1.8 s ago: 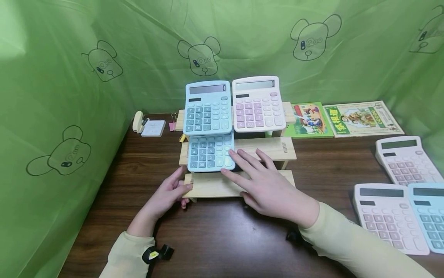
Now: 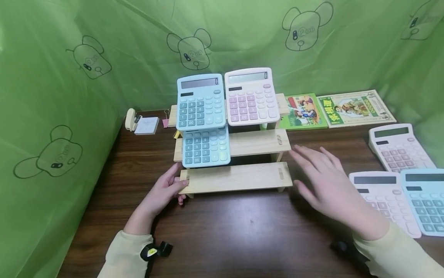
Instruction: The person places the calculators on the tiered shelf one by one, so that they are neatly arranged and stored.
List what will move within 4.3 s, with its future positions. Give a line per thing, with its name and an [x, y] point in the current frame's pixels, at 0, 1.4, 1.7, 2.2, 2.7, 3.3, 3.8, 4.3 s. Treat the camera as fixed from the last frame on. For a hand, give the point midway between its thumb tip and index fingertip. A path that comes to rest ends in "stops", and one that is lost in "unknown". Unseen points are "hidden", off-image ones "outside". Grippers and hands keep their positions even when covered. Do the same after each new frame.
pink calculator: [384, 203] [384, 203] [384, 208] [374, 212] [365, 202] [347, 186] [330, 168] [329, 165]
right hand: [293, 167] [348, 166] [348, 171] [350, 182] [342, 177] [323, 163] [311, 149] [312, 153]

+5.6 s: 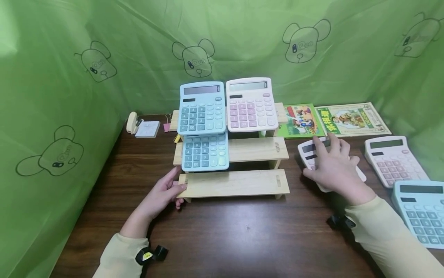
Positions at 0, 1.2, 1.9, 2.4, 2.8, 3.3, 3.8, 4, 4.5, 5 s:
pink calculator: [330, 164] [317, 162] [299, 161] [286, 158] [280, 157] [269, 156] [262, 157] [259, 157] [256, 154] [254, 151]
right hand: [311, 153] [298, 155] [280, 156] [275, 162] [270, 170] [272, 173] [270, 176] [267, 177] [263, 173] [262, 175]

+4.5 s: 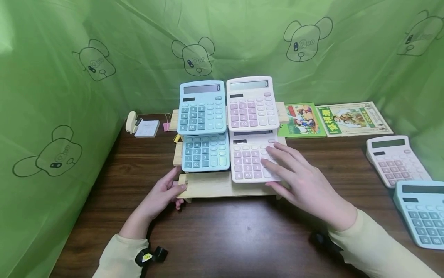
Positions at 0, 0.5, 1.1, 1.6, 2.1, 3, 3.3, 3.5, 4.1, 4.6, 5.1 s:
right hand: [264, 174] [264, 176] [263, 171] [262, 164] [265, 170] [309, 163] [336, 155] [353, 152] [411, 164] [408, 177] [410, 190]

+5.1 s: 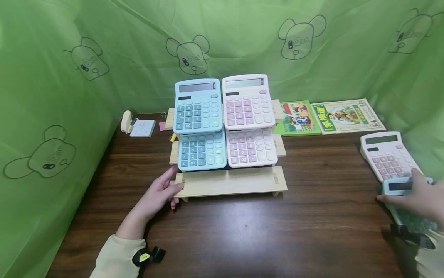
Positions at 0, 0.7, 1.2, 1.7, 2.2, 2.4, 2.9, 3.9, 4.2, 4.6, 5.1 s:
light blue calculator: [415, 208] [377, 195] [355, 191] [323, 184] [308, 186] [296, 187] [283, 190] [261, 191] [260, 191] [251, 186] [240, 185]
right hand: [403, 185] [360, 169] [334, 167] [301, 164] [284, 167] [280, 166] [285, 173] [270, 197] [269, 204] [260, 202] [255, 203]

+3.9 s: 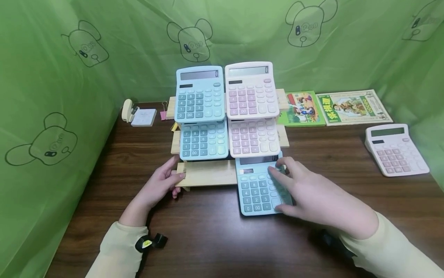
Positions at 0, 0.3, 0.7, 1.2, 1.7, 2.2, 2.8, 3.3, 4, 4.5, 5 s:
light blue calculator: [264, 184] [262, 184] [253, 179] [243, 177] [238, 177] [224, 177] [215, 172] [208, 172] [208, 175] [206, 181] [205, 184]
right hand: [272, 190] [270, 196] [261, 194] [256, 195] [250, 194] [233, 195] [222, 188] [214, 187] [215, 192] [215, 202] [214, 206]

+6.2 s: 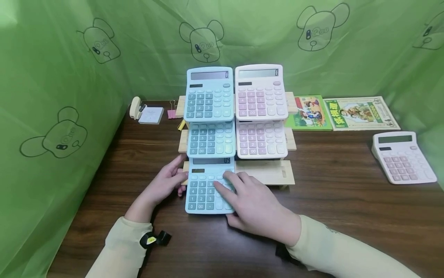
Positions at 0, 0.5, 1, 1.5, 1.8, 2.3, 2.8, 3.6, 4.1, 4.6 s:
pink calculator: [404, 157] [404, 157] [404, 157] [404, 157] [404, 157] [404, 157] [404, 154] [400, 157] [388, 163] [386, 163]
right hand: [219, 199] [219, 193] [221, 193] [228, 195] [274, 191] [379, 151] [382, 159] [371, 163] [378, 157] [372, 163]

